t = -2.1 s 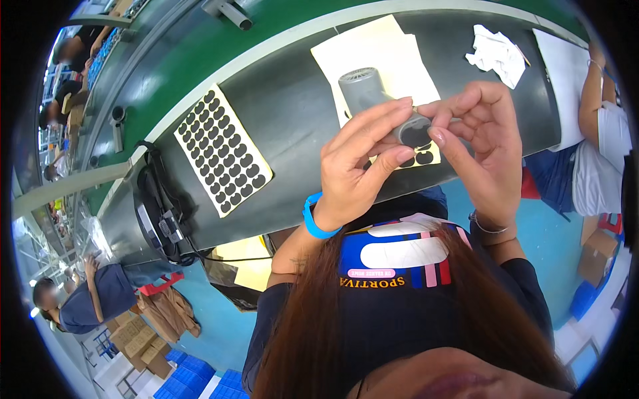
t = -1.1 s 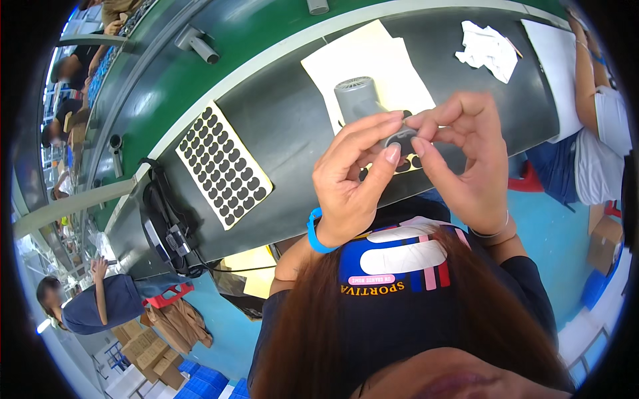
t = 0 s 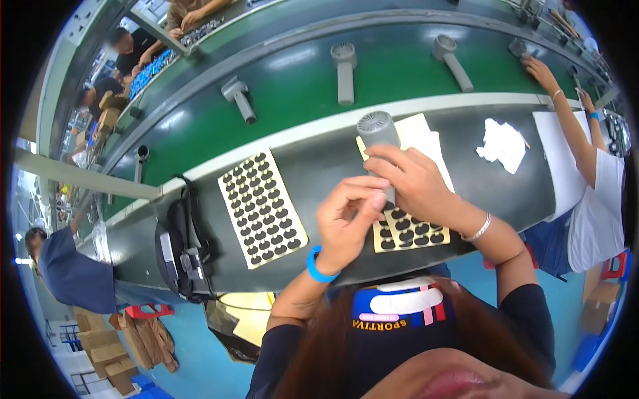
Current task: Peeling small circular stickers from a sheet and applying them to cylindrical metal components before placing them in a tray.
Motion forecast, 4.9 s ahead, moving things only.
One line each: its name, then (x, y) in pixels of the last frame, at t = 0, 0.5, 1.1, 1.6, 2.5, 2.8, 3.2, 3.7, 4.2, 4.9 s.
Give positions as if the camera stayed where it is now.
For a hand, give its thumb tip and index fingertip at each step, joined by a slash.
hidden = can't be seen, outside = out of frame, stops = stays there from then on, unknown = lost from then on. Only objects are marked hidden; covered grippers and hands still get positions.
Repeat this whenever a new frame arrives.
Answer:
grey handheld fan: (380, 150) (391, 52) (384, 58) stops
grey handheld fan: (344, 70) (344, 70) (392, 141) (417, 169) (397, 162) (399, 174) stops
round black sticker: hidden hidden hidden hidden (466, 198) (448, 207) (423, 211) (427, 207) stops
left hand: (385, 208)/(374, 193) (340, 109)/(330, 91) (389, 128)/(382, 105) (422, 189)/(424, 152) (383, 189)/(380, 159) (402, 220)/(409, 186) (411, 219)/(413, 184) (418, 219)/(424, 186) stops
right hand: (393, 183)/(375, 167) (413, 89)/(402, 72) (434, 203)/(437, 193) (431, 203)/(436, 198) (474, 204)/(477, 201) (461, 209)/(460, 204) (437, 209)/(457, 185) (442, 206)/(462, 184) stops

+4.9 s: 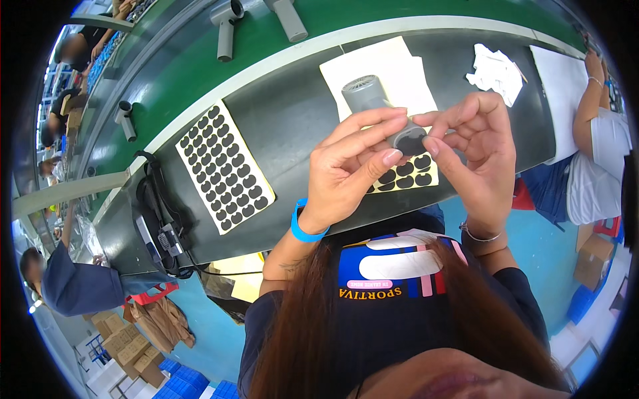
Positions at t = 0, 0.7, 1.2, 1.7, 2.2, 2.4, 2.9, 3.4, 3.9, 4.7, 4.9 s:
grey handheld fan: (373, 104) (374, 104) (375, 104) (373, 105) (366, 100) (365, 98) (367, 98) (376, 99) (385, 107) (172, 176) (169, 187)
round black sticker: (411, 145) (409, 144) (413, 144) (410, 144) (376, 119) (376, 116) (375, 120) (381, 114) (390, 117) hidden hidden
left hand: (397, 155)/(403, 120) (396, 155)/(403, 123) (397, 153)/(405, 121) (394, 152)/(403, 121) (353, 119)/(372, 96) (358, 124)/(368, 97) (392, 140)/(375, 100) (393, 137)/(378, 87) (399, 144)/(380, 89) (173, 210)/(162, 209) (182, 213)/(172, 211)
right hand: (430, 143)/(457, 115) (428, 143)/(452, 116) (433, 136)/(457, 110) (428, 136)/(454, 106) (399, 136)/(391, 91) (388, 133)/(373, 91) (396, 130)/(379, 96) (395, 127)/(384, 93) (395, 133)/(400, 102) (358, 139)/(352, 110) (360, 138)/(353, 115)

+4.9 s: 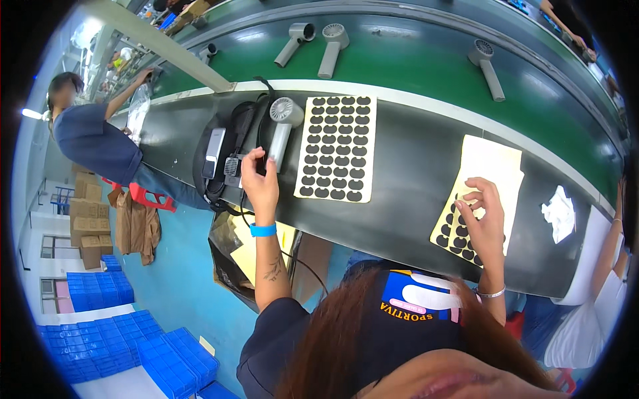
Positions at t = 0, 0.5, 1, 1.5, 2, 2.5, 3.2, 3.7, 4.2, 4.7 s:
grey handheld fan: (332, 48) (313, 47) (378, 62) (464, 155) (466, 160) (475, 170) stops
round black sticker: hidden hidden hidden hidden (466, 216) (507, 211) stops
left hand: (269, 156)/(261, 148) (319, 75)/(303, 64) (395, 69)/(383, 46) (489, 180)/(493, 156) (483, 183)/(493, 158) (488, 215)/(506, 190) (492, 215)/(508, 195) stops
right hand: (461, 204)/(468, 185) (479, 216)/(487, 202) (502, 215)/(506, 207) (468, 212)/(474, 206) (473, 217)/(477, 213) (515, 217)/(539, 194) (515, 218)/(537, 201) (517, 218)/(538, 201) (517, 219)/(538, 206) (516, 219)/(538, 208)

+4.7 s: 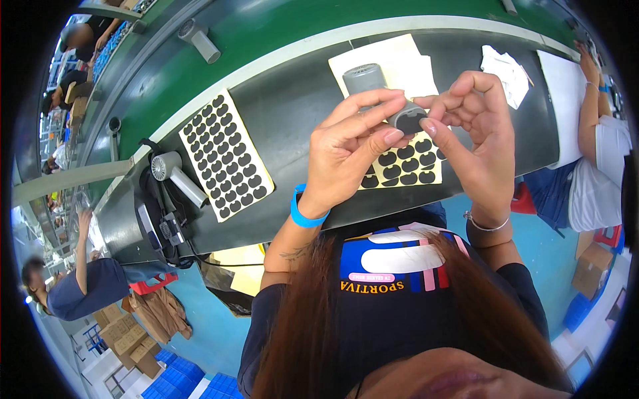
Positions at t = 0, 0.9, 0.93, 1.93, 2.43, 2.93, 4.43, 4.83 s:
grey handheld fan: (373, 88) (377, 91) (377, 91) (335, 95) (257, 81) outside (224, 17) (224, 17)
grey handheld fan: (200, 40) (200, 40) (200, 40) (200, 40) (200, 40) (153, 80) (368, 95) (386, 110)
round black sticker: (410, 123) (412, 123) (412, 123) (364, 110) (337, 104) hidden hidden hidden
left hand: (396, 133)/(404, 101) (397, 133)/(403, 102) (397, 133)/(403, 102) (358, 121)/(356, 90) (326, 91)/(310, 88) (181, 82)/(173, 78) (384, 103)/(363, 69) (395, 123)/(385, 89)
right hand: (428, 122)/(451, 90) (434, 119)/(453, 90) (434, 119)/(453, 91) (368, 115)/(351, 86) (346, 94)/(319, 78) outside (407, 136)/(411, 131) (448, 129)/(452, 121)

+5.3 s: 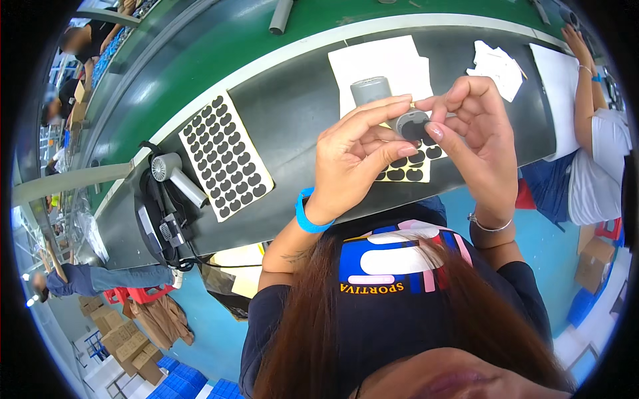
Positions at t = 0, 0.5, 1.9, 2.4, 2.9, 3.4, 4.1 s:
grey handheld fan: (380, 101) (381, 101) (387, 103) (391, 105) (389, 105) (362, 95) (336, 91)
round black sticker: (414, 130) (419, 130) (421, 137) (424, 141) (380, 135) (343, 130) (340, 96)
left hand: (403, 146)/(405, 106) (403, 141)/(410, 106) (407, 142)/(415, 118) (408, 149)/(414, 125) (371, 135)/(375, 118) (364, 126)/(367, 117) (314, 71)/(342, 71)
right hand: (432, 125)/(448, 95) (435, 127)/(449, 97) (436, 133)/(452, 101) (437, 136)/(455, 107) (403, 134)/(400, 97) (357, 132)/(348, 116) (352, 107)/(340, 88)

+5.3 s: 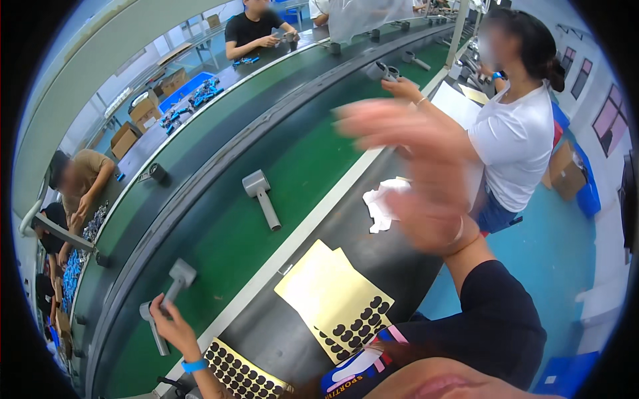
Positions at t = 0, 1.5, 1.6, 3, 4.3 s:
grey handheld fan: (177, 284) (267, 336) (270, 336) (285, 298) (292, 295)
left hand: (169, 304)/(162, 298) (261, 359)/(239, 352) (270, 353)/(243, 346) (296, 299)/(275, 286) (324, 312)/(313, 290)
right hand: (373, 218)/(361, 157) (576, 153)/(590, 136) (462, 218)/(465, 198) (331, 306)/(330, 300) (335, 296)/(330, 274)

